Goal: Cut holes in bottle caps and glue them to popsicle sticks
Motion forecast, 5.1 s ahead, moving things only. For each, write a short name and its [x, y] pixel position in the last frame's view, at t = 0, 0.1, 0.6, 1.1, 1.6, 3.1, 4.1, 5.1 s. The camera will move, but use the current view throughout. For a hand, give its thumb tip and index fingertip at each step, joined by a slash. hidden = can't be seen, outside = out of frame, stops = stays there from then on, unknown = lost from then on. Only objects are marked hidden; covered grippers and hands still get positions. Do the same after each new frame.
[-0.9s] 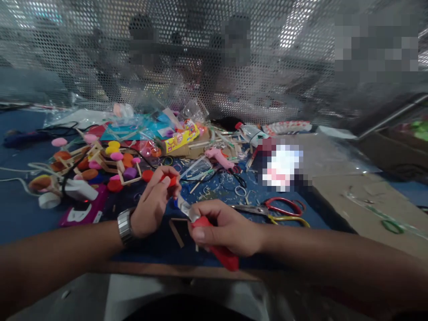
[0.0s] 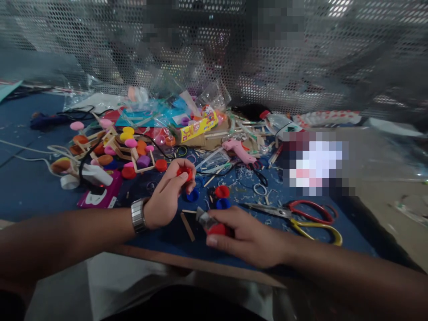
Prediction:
red utility knife: [218, 230] [222, 226] [229, 248] [233, 249] [237, 248] [242, 245] [246, 253] [243, 247]
red bottle cap: [185, 174] [185, 177] [199, 192] [199, 194] [199, 195] [205, 191] [206, 200] [201, 201]
left hand: [194, 173]/[192, 170] [194, 173]/[192, 171] [204, 184]/[207, 192] [220, 220]/[211, 198] [221, 219]/[212, 197] [208, 195]/[215, 187] [233, 232]/[215, 199] [229, 222]/[210, 202]
right hand: [204, 246]/[216, 246] [207, 223]/[216, 237] [212, 229]/[211, 245] [212, 226]/[212, 245] [214, 222]/[216, 245] [219, 218]/[221, 241] [218, 223]/[222, 246] [221, 222]/[221, 241]

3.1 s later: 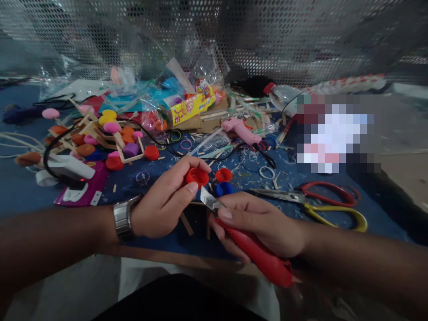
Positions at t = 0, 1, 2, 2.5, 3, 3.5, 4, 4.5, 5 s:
red utility knife: [245, 241] [251, 251] [247, 244] [239, 232] [238, 239] [237, 234] [235, 239] stops
red bottle cap: [197, 177] [199, 188] [192, 190] [196, 176] [195, 186] [199, 176] [196, 184] [196, 186] [194, 192]
left hand: [200, 183]/[209, 173] [232, 225]/[210, 187] [228, 213]/[204, 190] [225, 206]/[206, 166] [224, 207]/[205, 187] [223, 207]/[205, 160] [223, 206]/[204, 183] [228, 216]/[209, 181] [227, 215]/[204, 191]
right hand: [214, 209]/[219, 236] [213, 215]/[221, 242] [216, 214]/[218, 236] [216, 205]/[213, 222] [212, 212]/[212, 230] [215, 205]/[213, 222] [211, 212]/[213, 232] [213, 215]/[213, 235] [212, 216]/[214, 236]

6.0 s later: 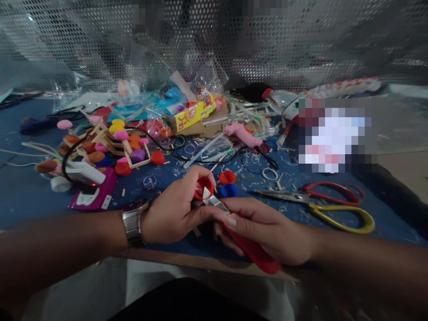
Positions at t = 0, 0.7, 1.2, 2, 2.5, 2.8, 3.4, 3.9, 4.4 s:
red bottle cap: [203, 188] [202, 186] [202, 190] [204, 179] [200, 192] [200, 193] [203, 181] [198, 195] [200, 183]
left hand: [235, 213]/[214, 189] [233, 211]/[213, 175] [234, 211]/[213, 189] [231, 209]/[213, 167] [229, 209]/[210, 193] [231, 210]/[209, 196] [225, 202]/[211, 171] [232, 212]/[208, 195] [217, 193]/[210, 173]
right hand: [219, 215]/[221, 233] [221, 211]/[220, 229] [218, 219]/[218, 234] [218, 205]/[220, 221] [218, 218]/[216, 232] [218, 219]/[217, 233] [219, 206]/[221, 222] [218, 217]/[219, 232] [220, 210]/[219, 225]

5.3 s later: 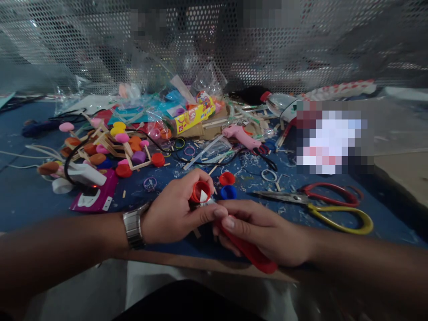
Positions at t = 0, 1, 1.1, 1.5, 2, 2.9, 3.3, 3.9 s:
red utility knife: [239, 240] [238, 244] [238, 242] [237, 242] [238, 246] [250, 203] [250, 181] [248, 176]
red bottle cap: [201, 193] [199, 199] [203, 192] [200, 195] [197, 202] [183, 164] [183, 168] [168, 159]
left hand: [232, 209]/[211, 194] [238, 219]/[208, 201] [236, 219]/[213, 191] [234, 216]/[209, 194] [238, 220]/[207, 202] [194, 153]/[189, 164] [195, 163]/[195, 167] [182, 160]/[176, 154]
right hand: [218, 219]/[216, 233] [216, 224]/[216, 239] [216, 221]/[218, 237] [217, 220]/[216, 234] [216, 226]/[216, 239] [238, 183]/[230, 192] [226, 169]/[228, 171] [232, 173]/[230, 175]

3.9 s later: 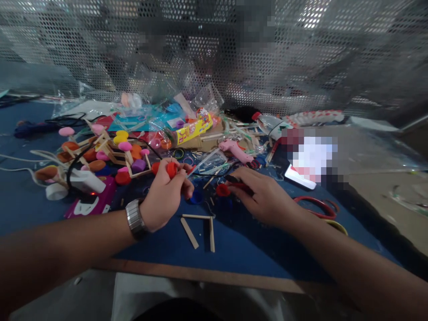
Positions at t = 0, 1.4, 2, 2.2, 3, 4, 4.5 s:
red utility knife: [244, 188] [251, 193] [250, 199] [248, 210] [263, 223] [248, 237] [249, 238]
red bottle cap: [172, 169] [203, 200] [203, 206] [203, 206] hidden hidden hidden
red bottle cap: [223, 190] [225, 183] [222, 187] [217, 195] [209, 188] [209, 189] [211, 193]
left hand: [184, 170]/[179, 165] [200, 197]/[202, 196] [197, 192]/[206, 185] [219, 209]/[218, 189] [215, 196]/[214, 181] [214, 190]/[220, 188] [218, 197]/[222, 188]
right hand: [230, 185]/[228, 187] [233, 191]/[229, 192] [232, 196]/[226, 196] [230, 203]/[223, 206] [252, 207]/[244, 226] [229, 214]/[224, 235] [228, 217]/[224, 233]

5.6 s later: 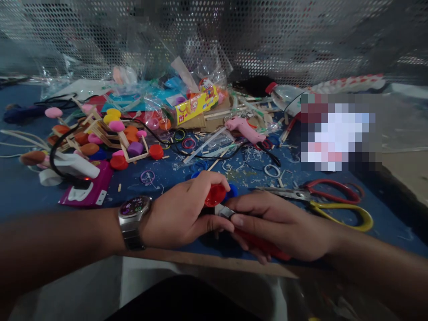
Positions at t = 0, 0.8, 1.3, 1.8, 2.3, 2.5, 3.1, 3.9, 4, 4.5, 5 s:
red utility knife: [252, 235] [249, 229] [241, 220] stops
red bottle cap: [215, 193] [215, 201] [211, 185] [210, 187] [211, 190] [210, 193] [208, 193] [210, 195] [210, 197] [212, 189] [211, 197]
left hand: [246, 232]/[227, 191] [243, 225]/[230, 199] [230, 204]/[226, 177] [240, 217]/[220, 182] [240, 212]/[219, 187] [238, 212]/[219, 189] [239, 216]/[218, 188] [239, 218]/[218, 193] [239, 218]/[218, 194] [242, 225]/[223, 180] [238, 219]/[219, 193]
right hand: [224, 217]/[239, 239] [227, 217]/[239, 238] [228, 218]/[230, 228] [223, 216]/[235, 232] [225, 217]/[233, 232] [226, 218]/[234, 232] [227, 217]/[237, 231] [226, 220]/[235, 234] [224, 220]/[232, 235] [230, 217]/[237, 234] [226, 219]/[233, 235]

